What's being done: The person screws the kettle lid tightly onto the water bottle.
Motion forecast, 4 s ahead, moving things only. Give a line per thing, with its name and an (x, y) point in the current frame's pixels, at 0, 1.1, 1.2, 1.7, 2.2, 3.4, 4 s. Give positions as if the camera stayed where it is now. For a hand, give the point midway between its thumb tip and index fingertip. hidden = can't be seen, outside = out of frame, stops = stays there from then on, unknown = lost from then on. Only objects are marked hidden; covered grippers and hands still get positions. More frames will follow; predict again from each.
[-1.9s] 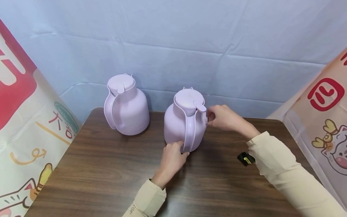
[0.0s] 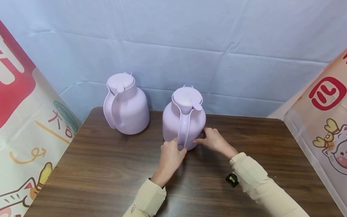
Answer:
lilac thermos kettle: (184, 123) (176, 121) (175, 120) (172, 119) (170, 117) (167, 111) (167, 110)
lilac kettle lid with thumb lever: (187, 97) (178, 94) (177, 94) (173, 93) (170, 90) (167, 83) (167, 83)
left hand: (187, 146) (178, 143) (177, 142) (174, 140) (171, 137) (170, 129) (169, 128)
right hand: (201, 139) (192, 135) (191, 135) (188, 133) (186, 131) (184, 123) (185, 125)

